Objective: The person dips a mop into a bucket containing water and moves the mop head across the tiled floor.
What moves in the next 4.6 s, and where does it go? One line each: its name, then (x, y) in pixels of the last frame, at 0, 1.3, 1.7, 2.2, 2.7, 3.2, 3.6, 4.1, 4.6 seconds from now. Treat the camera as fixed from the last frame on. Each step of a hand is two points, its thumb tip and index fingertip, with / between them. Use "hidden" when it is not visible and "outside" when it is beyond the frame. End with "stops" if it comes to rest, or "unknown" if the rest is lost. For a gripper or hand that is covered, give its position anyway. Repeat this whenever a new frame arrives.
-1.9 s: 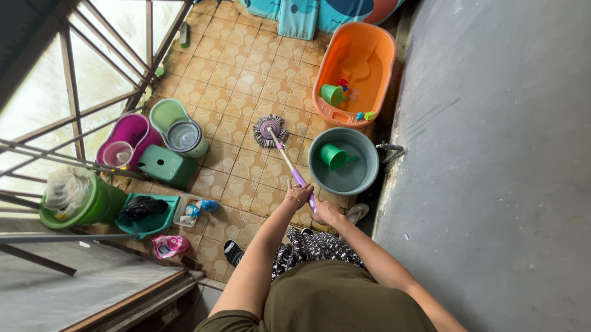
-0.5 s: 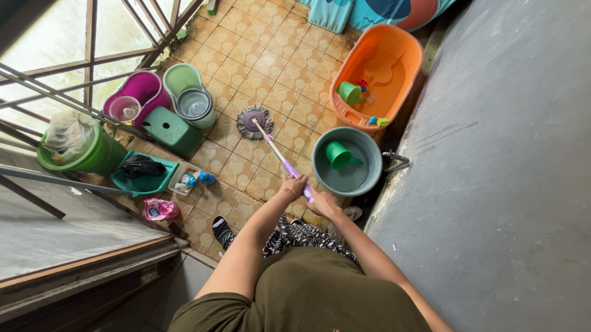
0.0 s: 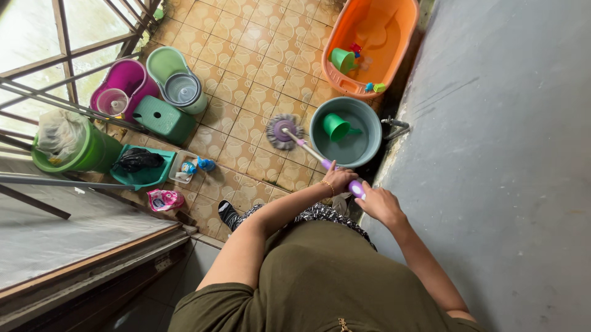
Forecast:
purple spin mop: (310, 151) (313, 133) (326, 166) (313, 135) (310, 137) (308, 160) (308, 117) (312, 130) (327, 125)
left hand: (350, 190)/(358, 179) (327, 186)/(333, 181) (328, 221)/(344, 218) (316, 185)/(319, 184) (305, 188)/(313, 186) (296, 215)/(306, 215) (296, 158)/(305, 158) (305, 182)/(315, 178) (330, 173)/(337, 173)
right hand: (358, 201)/(365, 183) (327, 202)/(339, 189) (335, 241)/(350, 227) (304, 197)/(316, 186) (306, 204)/(318, 190) (296, 228)/(309, 214) (288, 170)/(301, 162) (302, 193)/(313, 181) (324, 188)/(332, 172)

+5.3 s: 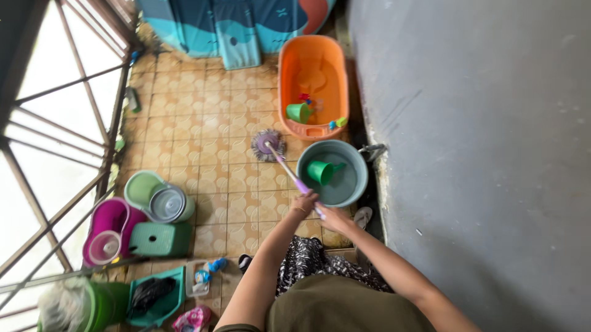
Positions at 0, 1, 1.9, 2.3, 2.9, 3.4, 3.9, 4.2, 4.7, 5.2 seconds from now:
purple spin mop: (285, 168) (284, 182) (306, 203) (281, 191) (287, 193) (304, 208) (265, 189) (264, 183) (309, 202) (286, 195)
left hand: (317, 204)/(321, 192) (322, 210)/(323, 201) (353, 227)/(353, 216) (326, 217)/(326, 206) (336, 220)/(335, 207) (354, 234)/(353, 223) (305, 208)/(304, 200) (303, 210)/(303, 198) (357, 224)/(357, 213) (327, 222)/(330, 210)
right hand: (318, 221)/(314, 199) (329, 225)/(331, 213) (370, 241)/(371, 224) (334, 233)/(332, 217) (346, 238)/(342, 218) (372, 246)/(369, 227) (311, 225)/(309, 211) (308, 223)/(308, 210) (376, 233)/(374, 218) (337, 234)/(337, 216)

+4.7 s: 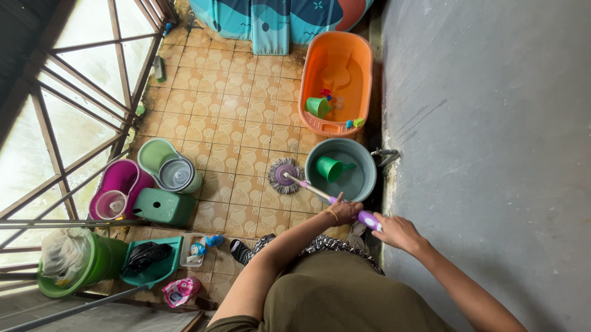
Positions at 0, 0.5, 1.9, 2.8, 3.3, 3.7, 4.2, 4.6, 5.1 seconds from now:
purple spin mop: (315, 190) (293, 180) (294, 181) (307, 188) (305, 186) (279, 162) (296, 179) (311, 197) (269, 168)
left hand: (358, 220)/(359, 209) (328, 213)/(333, 202) (329, 219)/(334, 207) (351, 224)/(353, 210) (347, 223)/(350, 210) (309, 191)/(311, 184) (340, 216)/(342, 199) (360, 229)/(362, 216) (306, 199)/(308, 184)
right hand: (376, 231)/(375, 216) (336, 226)/(339, 209) (336, 232)/(340, 219) (360, 237)/(366, 226) (354, 237)/(361, 226) (315, 210)/(319, 197) (348, 231)/(353, 218) (375, 240)/(377, 222) (309, 209)/(315, 199)

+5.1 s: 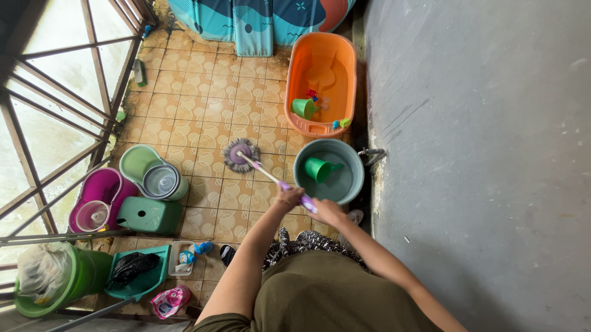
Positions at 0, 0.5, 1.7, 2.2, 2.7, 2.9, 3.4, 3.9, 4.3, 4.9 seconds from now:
purple spin mop: (266, 173) (284, 191) (255, 178) (308, 199) (293, 192) (275, 181) (276, 182) (303, 199) (263, 180) (268, 181)
left hand: (305, 203)/(305, 189) (331, 224)/(332, 207) (293, 206)/(294, 194) (353, 224)/(353, 211) (334, 215)/(334, 205) (314, 207)/(316, 197) (319, 212)/(317, 199) (351, 223)/(351, 212) (305, 207)/(305, 196) (309, 205)/(311, 195)
right hand: (307, 214)/(313, 203) (338, 236)/(342, 221) (297, 220)/(300, 205) (370, 235)/(370, 217) (347, 227)/(347, 210) (324, 222)/(325, 207) (324, 226)/(324, 212) (369, 235)/(367, 216) (313, 221)/(312, 204) (320, 222)/(320, 205)

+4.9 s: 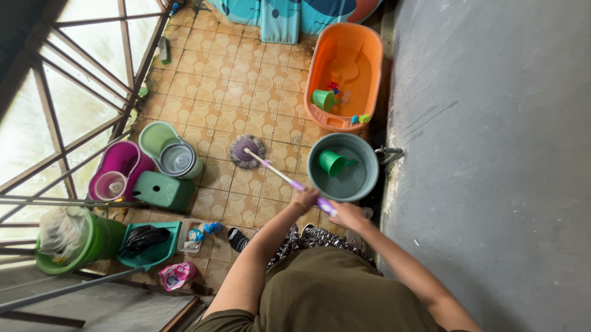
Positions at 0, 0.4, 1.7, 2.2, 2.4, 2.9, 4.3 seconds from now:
purple spin mop: (279, 173) (312, 197) (305, 198) (291, 191) (260, 183) (253, 186) (263, 167)
left hand: (319, 200)/(321, 190) (358, 223)/(362, 210) (359, 222)/(356, 208) (342, 219)/(342, 204) (309, 208)/(307, 199) (302, 210)/(300, 198) (300, 189)/(306, 181)
right hand: (329, 218)/(330, 201) (380, 236)/(378, 214) (375, 234)/(370, 211) (355, 230)/(353, 209) (315, 222)/(311, 205) (308, 223)/(305, 204) (310, 209)/(316, 197)

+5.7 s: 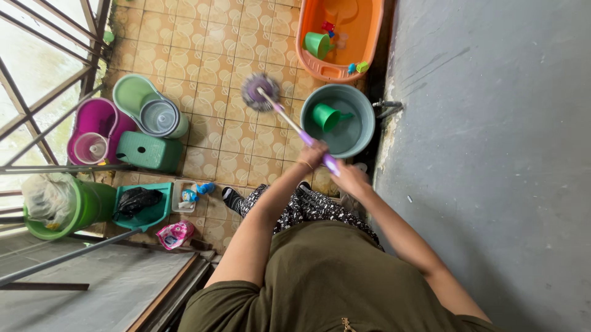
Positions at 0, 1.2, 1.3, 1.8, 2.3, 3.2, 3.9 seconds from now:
purple spin mop: (287, 119) (297, 101) (303, 113) (319, 152) (300, 118) (259, 150) (305, 158)
left hand: (326, 156)/(331, 147) (323, 151)/(327, 136) (330, 166)/(334, 151) (347, 199)/(355, 189) (324, 154)/(326, 151) (305, 175)/(306, 163) (348, 182)/(354, 165)
right hand: (333, 176)/(337, 163) (321, 165)/(330, 153) (335, 182)/(341, 168) (364, 217)/(372, 199) (326, 179)/(331, 166) (323, 192)/(316, 172) (374, 194)/(376, 179)

